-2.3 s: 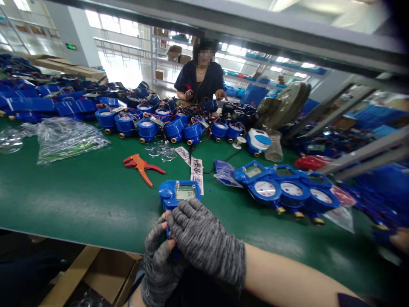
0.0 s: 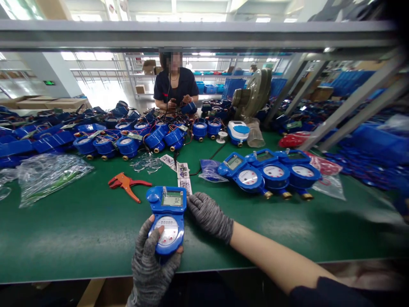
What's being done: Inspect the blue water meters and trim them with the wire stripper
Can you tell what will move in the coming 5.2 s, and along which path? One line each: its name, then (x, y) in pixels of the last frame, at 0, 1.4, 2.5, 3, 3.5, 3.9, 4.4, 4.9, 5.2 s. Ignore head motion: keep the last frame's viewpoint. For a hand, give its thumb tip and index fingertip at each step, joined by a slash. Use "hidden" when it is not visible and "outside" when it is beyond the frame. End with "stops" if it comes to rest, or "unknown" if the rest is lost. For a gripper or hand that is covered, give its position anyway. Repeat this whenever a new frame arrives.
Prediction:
blue water meter: (169, 217) hidden hidden hidden (161, 223) (163, 222) (159, 222) (155, 229) (153, 237)
right hand: (188, 207)/(183, 202) (214, 183)/(213, 183) unknown

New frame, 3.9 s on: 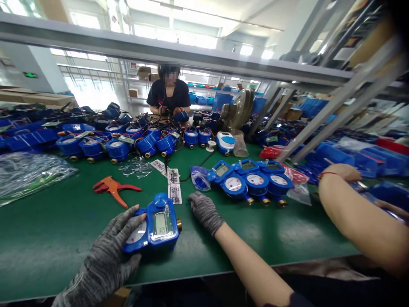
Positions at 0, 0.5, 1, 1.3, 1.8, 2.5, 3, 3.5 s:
blue water meter: (152, 228) (149, 227) (145, 234) (142, 243) (141, 243) (144, 238) (122, 247) (115, 233)
left hand: (135, 246)/(142, 217) (170, 240)/(160, 211) (159, 261)/(163, 237) (150, 267)/(154, 254) (151, 265)/(155, 253) (135, 245)/(138, 224) (98, 249)/(110, 229) (108, 257)/(80, 248)
right hand: (194, 200)/(190, 198) (204, 202)/(201, 200) (201, 209)/(199, 207) (191, 214)/(189, 214) (175, 234)/(171, 236) (168, 229)/(170, 235) (141, 183)/(142, 179) (141, 167)/(142, 167)

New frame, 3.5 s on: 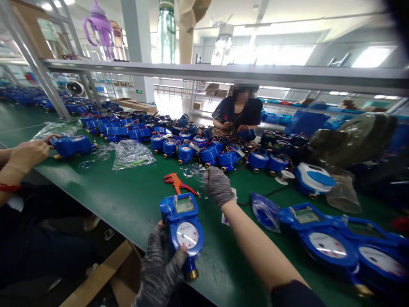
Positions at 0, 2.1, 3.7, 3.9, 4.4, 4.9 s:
blue water meter: (183, 223) (169, 213) (176, 219) (172, 219) (161, 220) (159, 216)
orange wire stripper: (176, 182) (179, 180) (192, 169) (205, 187) (198, 218) (196, 218)
clear round dial cover: (204, 174) (190, 232) (190, 232) (190, 233) (193, 236) (193, 237)
left hand: (179, 241)/(161, 221) (171, 240)/(178, 235) (182, 251)/(185, 237) (182, 251)/(186, 238) (182, 254)/(186, 240) (184, 253)/(187, 241)
right hand: (208, 176)/(207, 175) (183, 182)/(186, 182) (196, 185)/(199, 179) (209, 206)/(206, 199) (218, 227)/(209, 214) (216, 224)/(211, 218)

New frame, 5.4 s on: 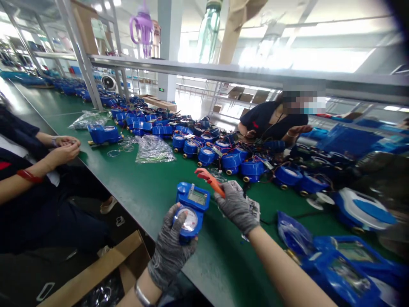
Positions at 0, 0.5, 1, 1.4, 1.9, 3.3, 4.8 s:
blue water meter: (190, 211) (177, 171) stops
blue water meter: (348, 286) (348, 286) (367, 304) outside (204, 234) stops
orange wire stripper: (210, 180) (187, 177) stops
clear round dial cover: (218, 224) (226, 208) stops
right hand: (216, 191)/(216, 186) (209, 204)/(215, 190) outside outside (249, 246)/(244, 241) (225, 249)/(223, 247) (225, 240)/(219, 246)

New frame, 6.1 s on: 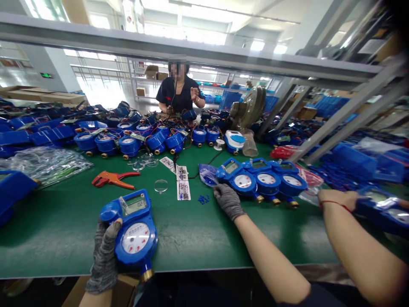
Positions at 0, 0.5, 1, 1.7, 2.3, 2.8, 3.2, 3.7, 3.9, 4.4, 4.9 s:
blue water meter: (135, 226) (135, 226) (128, 230) (127, 228) (128, 224) (142, 223) (148, 225) (145, 225) (146, 226) (146, 224) (160, 229)
left hand: (121, 217)/(116, 207) (119, 219)/(114, 206) (111, 219)/(113, 206) (110, 219)/(112, 207) (120, 214)/(118, 204) (140, 204)/(143, 194) (144, 239)/(130, 215) (141, 243)/(127, 219) (145, 254)/(127, 220) (146, 250)/(130, 225) (155, 252)/(143, 227)
right hand: (218, 189)/(214, 183) (216, 188)/(215, 188) (118, 232)/(117, 234) (111, 242)/(111, 237) (110, 254)/(117, 238) (216, 189)/(209, 185) (214, 197)/(209, 197) (217, 198)/(214, 197) (215, 194)/(213, 194) (176, 215)/(174, 216) (181, 224)/(178, 222)

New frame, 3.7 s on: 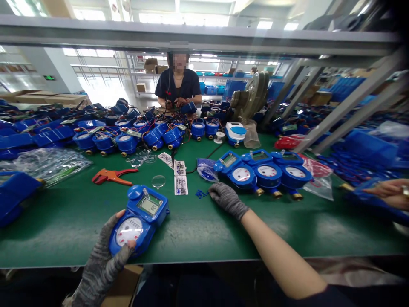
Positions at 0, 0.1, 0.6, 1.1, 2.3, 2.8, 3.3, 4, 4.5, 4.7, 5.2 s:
blue water meter: (139, 220) (141, 221) (141, 219) (154, 223) (137, 215) (137, 217) (137, 217) (141, 206) (151, 209) (152, 208) (155, 204)
left hand: (134, 238)/(122, 214) (139, 248)/(123, 216) (140, 244)/(124, 221) (149, 246)/(136, 223) (130, 236)/(129, 211) (129, 236)/(128, 212) (129, 236)/(128, 213) (128, 198)/(126, 188) (142, 192)/(146, 184) (142, 190)/(147, 184) (146, 186)/(150, 182)
right hand: (215, 192)/(212, 192) (213, 188)/(211, 188) (171, 210)/(169, 211) (176, 218)/(174, 217) (210, 192)/(209, 193) (210, 190)/(207, 191) (211, 192)/(209, 192) (210, 192)/(209, 193) (180, 206)/(178, 205) (180, 207)/(178, 207) (186, 216)/(179, 214)

